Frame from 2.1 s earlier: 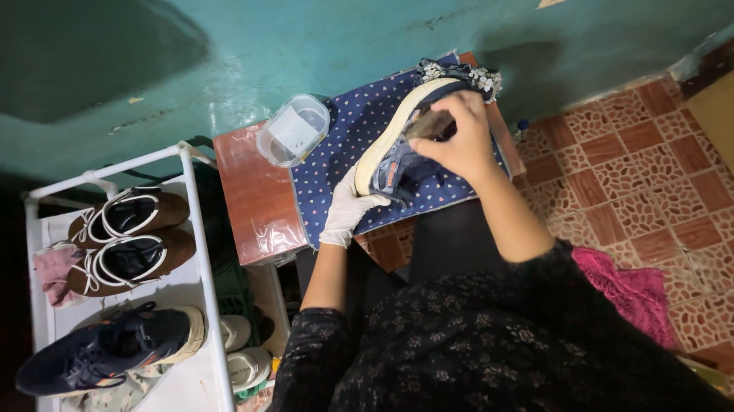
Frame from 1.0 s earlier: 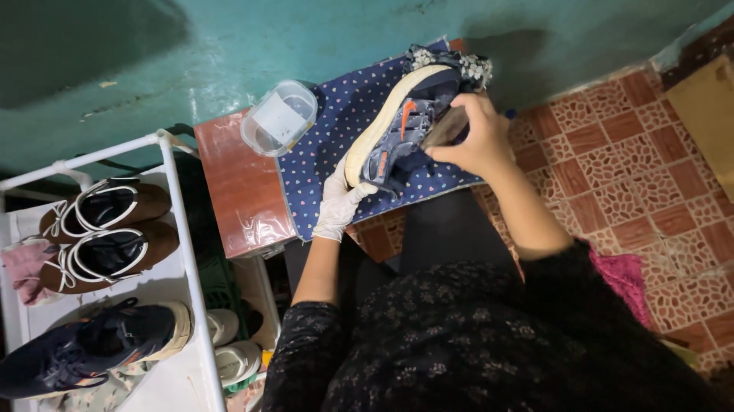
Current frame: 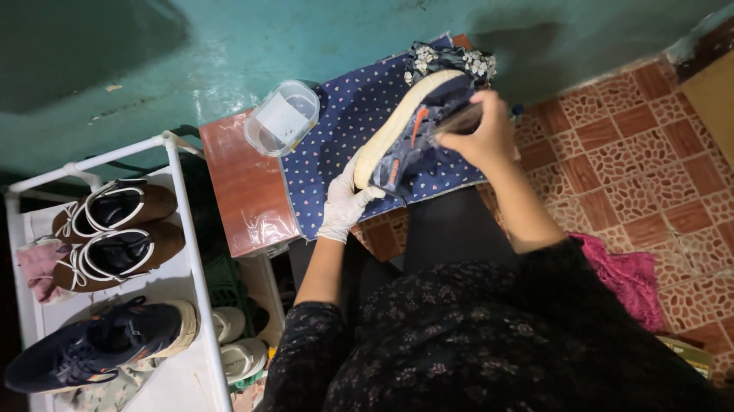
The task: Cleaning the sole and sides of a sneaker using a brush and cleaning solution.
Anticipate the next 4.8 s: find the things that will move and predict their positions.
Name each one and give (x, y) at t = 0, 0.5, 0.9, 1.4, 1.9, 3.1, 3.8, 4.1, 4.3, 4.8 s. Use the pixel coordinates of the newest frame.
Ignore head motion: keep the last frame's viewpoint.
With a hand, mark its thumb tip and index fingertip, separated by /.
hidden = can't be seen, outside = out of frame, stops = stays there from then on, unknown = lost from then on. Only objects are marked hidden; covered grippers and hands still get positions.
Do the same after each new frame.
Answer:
wooden shoe brush: (458, 120) (440, 102) (461, 78) (440, 86) (455, 84) (449, 99) (459, 97) (457, 95) (448, 96) (463, 98)
left hand: (389, 192)/(366, 146) (388, 188)/(364, 144) (376, 185)/(361, 145) (378, 185)/(361, 145) (375, 183)/(360, 145) (386, 185)/(362, 144) (391, 186)/(367, 144) stops
right hand: (441, 141)/(474, 101) (423, 125)/(461, 83) (441, 87)/(484, 55) (417, 106)/(456, 62) (435, 96)/(474, 61) (428, 116)/(471, 79) (437, 106)/(477, 80) (436, 105)/(477, 79) (428, 111)/(468, 79) (443, 108)/(482, 82)

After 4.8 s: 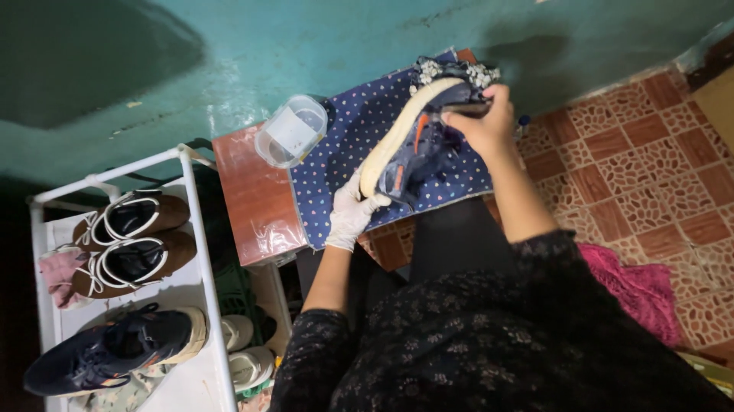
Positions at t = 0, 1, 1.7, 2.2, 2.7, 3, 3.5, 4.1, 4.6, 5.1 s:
wooden shoe brush: (466, 109) (417, 144) (408, 156) (401, 166) (454, 121) (454, 134) (458, 140) (440, 133) (455, 136) (443, 142)
left hand: (396, 198)/(373, 156) (405, 207)/(357, 148) (419, 199)/(354, 158) (407, 199)/(376, 146) (400, 197)/(372, 150) (401, 200)/(373, 151) (400, 201)/(373, 151) (394, 192)/(372, 156) (390, 188)/(369, 158) (389, 186)/(369, 159)
right hand: (446, 118)/(484, 93) (406, 172)/(424, 115) (395, 179)/(407, 130) (391, 196)/(399, 143) (438, 143)/(467, 98) (440, 151)/(464, 102) (443, 164)/(473, 111) (423, 156)/(456, 101) (442, 162)/(479, 109) (432, 162)/(465, 113)

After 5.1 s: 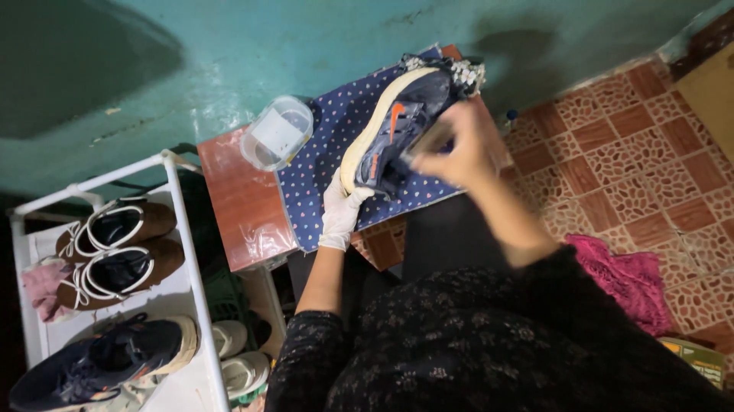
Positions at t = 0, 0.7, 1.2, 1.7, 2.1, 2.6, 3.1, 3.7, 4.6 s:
wooden shoe brush: (428, 142) (417, 136) (405, 132) (381, 160) (389, 151) (388, 140) (381, 165) (364, 171) (361, 157)
right hand: (418, 162)/(449, 112) (400, 156)/(430, 111) (391, 155)/(421, 97) (373, 183)/(375, 136) (378, 173)/(388, 132) (376, 163)/(395, 130) (363, 187)/(373, 155) (354, 193)/(357, 166) (349, 170)/(359, 146)

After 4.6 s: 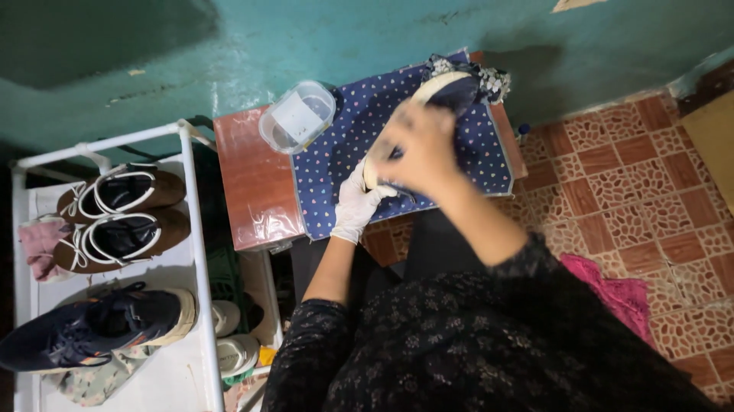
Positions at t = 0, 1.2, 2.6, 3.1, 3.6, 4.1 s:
wooden shoe brush: (384, 150) (413, 165) (477, 116) (443, 141) (460, 110) (494, 90)
left hand: (403, 190)/(376, 150) (398, 184)/(375, 150) (397, 185)/(377, 152) (394, 183)/(374, 153) stops
right hand: (371, 161)/(384, 139) (401, 195)/(418, 149) (453, 136)/(499, 94) (431, 162)/(455, 116) (444, 132)/(483, 86) (472, 99)/(521, 70)

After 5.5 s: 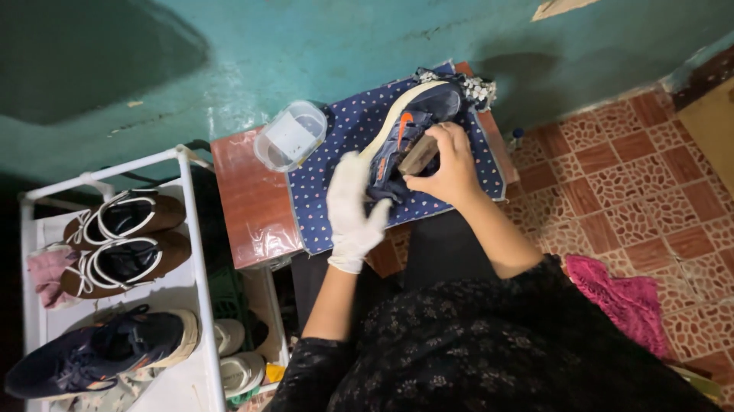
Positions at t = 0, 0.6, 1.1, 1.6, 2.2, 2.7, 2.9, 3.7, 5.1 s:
navy sneaker with orange logo: (407, 138) (408, 140) (408, 139) (408, 138) (408, 134) (402, 136) (394, 134) (381, 146) (383, 156)
wooden shoe brush: (419, 154) (433, 143) (427, 149) (454, 116) (458, 123) (439, 144) (465, 135) (454, 160) (402, 166)
left hand: (399, 190)/(371, 147) (395, 201)/(401, 185) (393, 201)/(398, 184) (395, 200)/(397, 184) (390, 197)/(395, 182) (381, 197)/(386, 177) (375, 192)/(377, 172) (385, 202)/(383, 195) (378, 219)/(334, 171)
right hand: (409, 177)/(427, 131) (423, 167)/(443, 116) (418, 171)/(428, 121) (440, 134)/(469, 88) (441, 140)/(473, 98) (429, 169)/(455, 121) (445, 152)/(478, 112) (444, 177)/(476, 138) (393, 187)/(408, 145)

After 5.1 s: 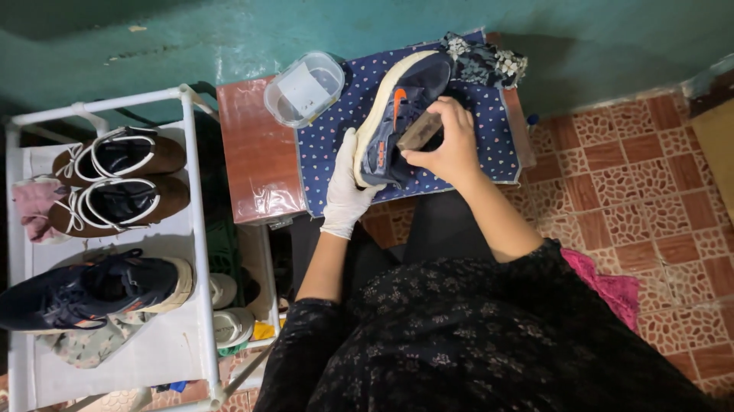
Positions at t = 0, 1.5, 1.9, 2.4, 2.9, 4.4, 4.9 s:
wooden shoe brush: (420, 130) (410, 142) (419, 130) (402, 152) (413, 150) (420, 154) (420, 154)
right hand: (407, 153)/(429, 109) (403, 171)/(421, 121) (408, 158)/(431, 103) (397, 180)/(411, 130) (405, 181)/(418, 118) (404, 184)/(430, 144) (404, 189)/(424, 153)

